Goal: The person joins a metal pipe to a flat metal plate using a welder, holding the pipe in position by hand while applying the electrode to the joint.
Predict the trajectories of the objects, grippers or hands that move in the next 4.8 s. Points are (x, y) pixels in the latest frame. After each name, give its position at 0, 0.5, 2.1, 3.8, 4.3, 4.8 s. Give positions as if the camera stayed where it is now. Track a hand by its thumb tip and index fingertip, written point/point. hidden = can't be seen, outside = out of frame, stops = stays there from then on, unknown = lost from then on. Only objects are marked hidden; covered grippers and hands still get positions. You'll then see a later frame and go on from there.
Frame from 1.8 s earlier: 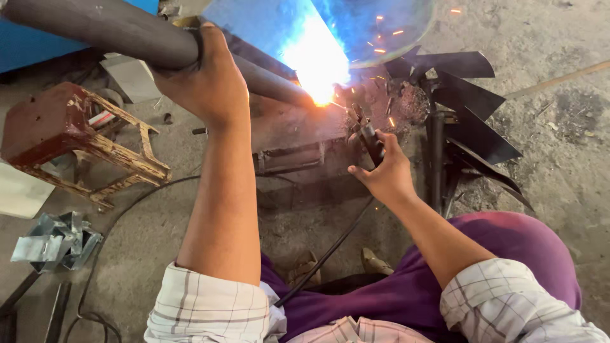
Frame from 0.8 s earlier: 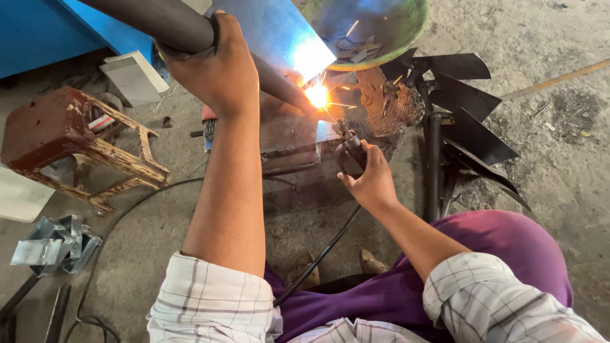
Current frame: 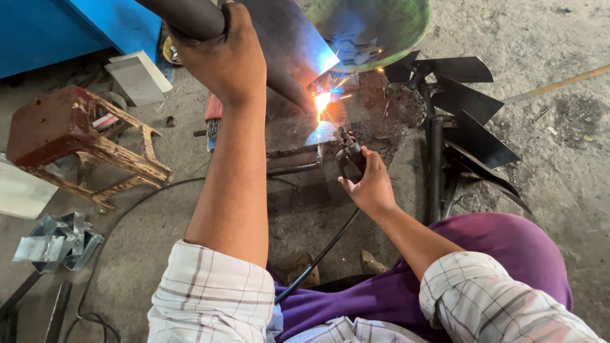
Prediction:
dark metal pipe with plate blade (hoe): (265, 59) (264, 59) (255, 62) hidden hidden (319, 61)
black welding electrode holder with cable: (353, 155) (352, 155) (386, 118) (357, 138) (351, 140) (345, 137)
small black grip pad: (224, 24) (222, 24) (213, 30) hidden hidden hidden
right hand: (341, 179)/(366, 150) (340, 179)/(366, 150) (356, 144)/(390, 121) (349, 175)/(363, 125) (341, 169)/(357, 126) (336, 169)/(351, 126)

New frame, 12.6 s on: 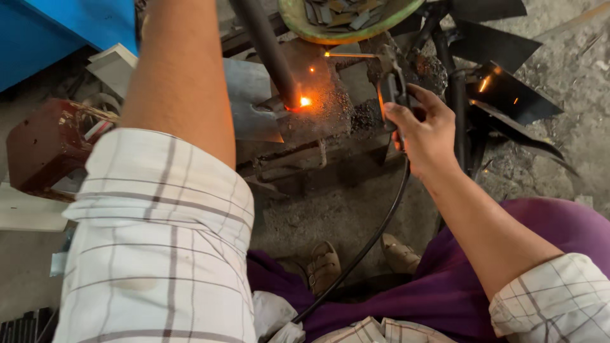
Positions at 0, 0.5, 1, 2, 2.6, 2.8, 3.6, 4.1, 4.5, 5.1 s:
dark metal pipe with plate blade (hoe): hidden (236, 28) (240, 134) (357, 149) outside hidden hidden hidden hidden hidden
dark metal pipe with plate blade (hoe): (459, 110) (459, 110) (459, 110) (459, 110) (459, 110) (459, 110) (459, 110) (459, 110) (459, 110) (447, 117)
black welding electrode holder with cable: (396, 97) (455, 89) outside hidden outside outside outside outside outside outside
small black grip pad: hidden outside (171, 150) hidden hidden hidden (569, 167) (406, 161) hidden hidden
right hand: (389, 107)/(398, 89) (467, 96)/(453, 83) outside/(609, 156) outside outside outside outside outside outside outside

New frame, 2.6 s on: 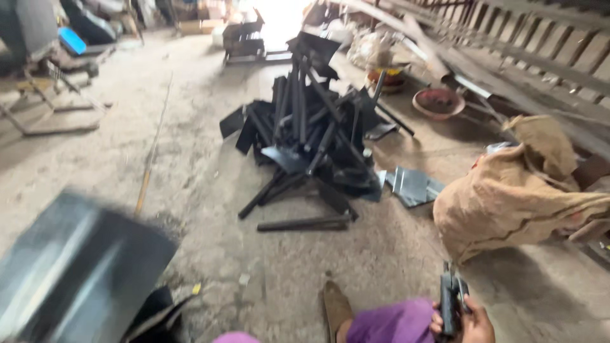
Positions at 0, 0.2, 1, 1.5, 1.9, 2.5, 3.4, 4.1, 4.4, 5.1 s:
dark metal pipe with plate blade (hoe): (76, 276) (234, 32) hidden hidden hidden hidden hidden hidden hidden hidden
dark metal pipe with plate blade (hoe): outside outside outside outside outside outside (110, 268) outside outside outside
black welding electrode holder with cable: (451, 300) (451, 290) (405, 264) (312, 273) (320, 299) (393, 315) (304, 283) (229, 290) (211, 289) (201, 301)
small black grip pad: hidden hidden (247, 290) outside hidden hidden (149, 320) outside outside outside
left hand: (154, 246)/(87, 214) (251, 62)/outside (258, 304)/(252, 289) outside outside outside (176, 304)/(164, 307) outside outside outside
right hand: (465, 294)/(437, 295) (468, 286)/(444, 281) (413, 254)/(395, 260) (317, 264)/(310, 277) (324, 288)/(320, 302) (394, 305)/(390, 315) (303, 273)/(300, 281) (207, 299)/(220, 293) (199, 303)/(208, 295) (202, 301)/(187, 287)

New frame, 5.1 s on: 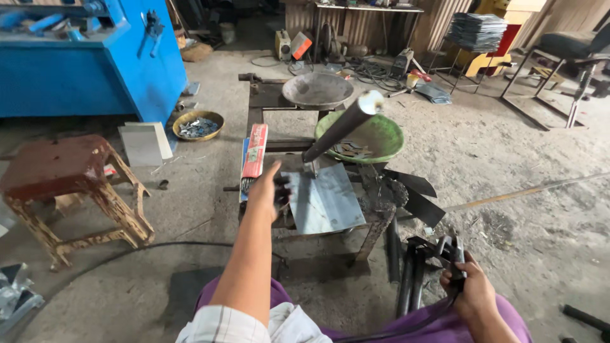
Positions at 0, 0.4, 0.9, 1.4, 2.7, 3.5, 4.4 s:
black welding electrode holder with cable: (457, 262) (361, 223) (301, 206) (298, 202) (306, 208) stops
small black grip pad: (281, 191) (256, 205) (239, 202) stops
left hand: (277, 164)/(283, 173) (268, 200)/(260, 207) (249, 193)/(252, 201) (251, 193)/(252, 196) (250, 196)/(253, 200) stops
right hand: (459, 263)/(461, 246) (363, 234)/(361, 209) (310, 224)/(306, 205) (309, 219)/(302, 202) (318, 225)/(313, 209) (320, 226)/(317, 210) (315, 222)/(314, 205)

